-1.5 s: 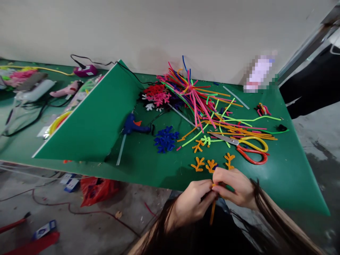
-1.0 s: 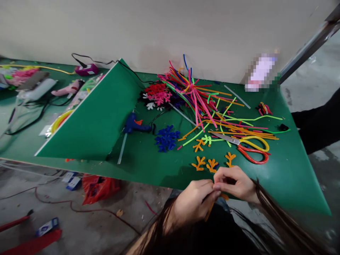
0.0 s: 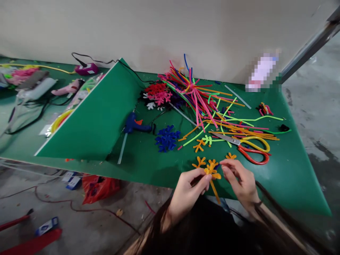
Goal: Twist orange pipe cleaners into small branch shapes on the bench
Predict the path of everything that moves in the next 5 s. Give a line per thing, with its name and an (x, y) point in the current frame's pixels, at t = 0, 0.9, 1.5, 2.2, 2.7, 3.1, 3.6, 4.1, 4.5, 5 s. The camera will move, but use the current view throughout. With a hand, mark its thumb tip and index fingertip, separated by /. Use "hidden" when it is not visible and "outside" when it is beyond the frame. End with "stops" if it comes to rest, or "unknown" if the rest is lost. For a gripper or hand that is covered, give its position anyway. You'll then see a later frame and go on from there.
orange pipe cleaner branch: (212, 175) (212, 176) (209, 180) (204, 170) (207, 173) (204, 170) (206, 175) (215, 181) (200, 168) (197, 166)
left hand: (210, 173)/(207, 185) (212, 177)/(214, 185) (209, 179)/(210, 184) (204, 172)/(207, 178) (207, 175)/(209, 183) (204, 175)/(207, 183) (206, 177)/(202, 189) (210, 185)/(212, 193) (202, 171)/(203, 178) (199, 169)/(198, 174)
right hand: (223, 171)/(217, 169) (217, 181)/(215, 194) (209, 183)/(212, 191) (211, 181)/(206, 179) (214, 177)/(214, 181) (210, 170)/(212, 175) (213, 185)/(208, 183) (214, 180)/(221, 189) (210, 174)/(208, 179) (200, 175)/(199, 177)

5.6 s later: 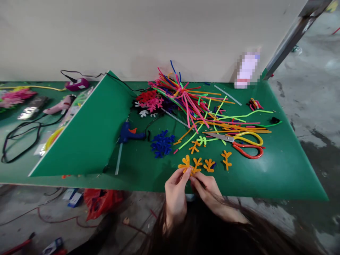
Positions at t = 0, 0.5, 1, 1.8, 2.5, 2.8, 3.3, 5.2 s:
orange pipe cleaner branch: (186, 167) (192, 176) (196, 176) (194, 182) (202, 199) (202, 192) (206, 182) (233, 167)
left hand: (191, 169)/(191, 170) (194, 178)/(194, 185) (197, 178)/(197, 183) (199, 187)/(197, 190) (209, 207)/(204, 206) (208, 200)/(204, 203) (208, 185)/(207, 198) unknown
right hand: (192, 177)/(191, 187) (205, 183)/(201, 180) (205, 176)/(201, 176) (201, 189)/(196, 188) (207, 201)/(205, 192) (202, 190)/(216, 200) (208, 180)/(213, 192) (228, 128)/(228, 126)

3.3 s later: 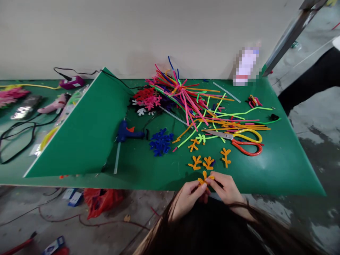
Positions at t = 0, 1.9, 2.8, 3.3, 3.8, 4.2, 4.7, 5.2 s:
orange pipe cleaner branch: (205, 180) (232, 164) stops
long orange pipe cleaner: hidden (216, 122) (226, 121) (234, 129) (251, 143) (252, 141) (204, 145) (210, 149)
right hand: (207, 178)/(212, 189) (227, 126)/(227, 124) (261, 123)/(261, 121) (271, 143)/(270, 141) (288, 174)/(287, 167) (283, 177)/(282, 167) (248, 166)/(244, 159) (234, 165)/(231, 161)

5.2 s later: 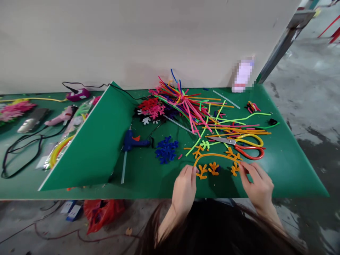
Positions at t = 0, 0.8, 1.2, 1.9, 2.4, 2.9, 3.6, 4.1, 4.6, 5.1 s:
long orange pipe cleaner: (215, 154) (192, 160) (215, 172) (221, 183) (221, 189) (220, 192) (221, 193) (216, 188) (218, 179) (218, 187)
left hand: (197, 167)/(200, 172) (195, 167)/(200, 172) (215, 178)/(217, 185) (211, 192)/(213, 205) (213, 200)/(209, 209) (211, 203)/(203, 214) (215, 201)/(208, 219) unknown
right hand: (240, 169)/(236, 165) (203, 190)/(203, 195) (218, 168)/(212, 165) (229, 176)/(221, 176) (226, 183)/(222, 189) (232, 179)/(234, 191) (228, 184)/(220, 184) (225, 180)/(220, 181) (219, 180)/(221, 186) (219, 184)/(219, 192)

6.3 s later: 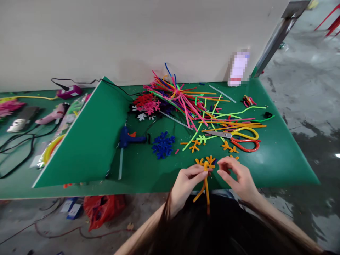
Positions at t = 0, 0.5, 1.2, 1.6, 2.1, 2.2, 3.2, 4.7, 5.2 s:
long orange pipe cleaner: (206, 177) (205, 170) (205, 173) (199, 174) (207, 179) (208, 178) (213, 198) (201, 166) (207, 169)
left hand: (209, 174)/(214, 176) (205, 172)/(210, 176) (203, 170)/(204, 171) (202, 174)/(199, 181) (206, 176)/(206, 183) (207, 177)/(208, 183) (210, 193)/(213, 200) (201, 167)/(205, 174) (207, 169)/(209, 169)
right hand: (218, 173)/(215, 169) (208, 175)/(208, 177) (211, 177)/(207, 178) (216, 183)/(207, 177) (211, 174)/(213, 177) (209, 172)/(213, 175) (214, 190)/(218, 198) (220, 181)/(211, 177) (201, 180)/(201, 181)

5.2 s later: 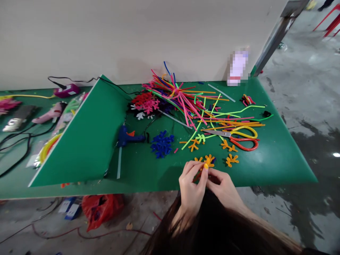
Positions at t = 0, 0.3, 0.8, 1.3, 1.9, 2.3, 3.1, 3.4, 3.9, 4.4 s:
long orange pipe cleaner: (206, 167) (202, 170) (206, 177) (205, 172) (200, 168) (201, 171) (206, 182) (209, 184) (200, 169) (202, 172)
left hand: (206, 167)/(208, 168) (203, 169)/(206, 175) (204, 176)/(205, 187) (201, 172)/(206, 179) (199, 169)/(203, 177) (200, 171)/(202, 183) (207, 182)/(203, 195) (207, 184)/(210, 194) (200, 170)/(202, 177) (202, 174)/(205, 178)
right hand: (200, 178)/(200, 180) (203, 183)/(204, 185) (217, 176)/(213, 177) (212, 170)/(213, 171) (204, 162)/(208, 168) (206, 167)/(206, 172) (221, 188)/(211, 183) (212, 185)/(217, 192) (204, 176)/(204, 182) (208, 173)/(205, 176)

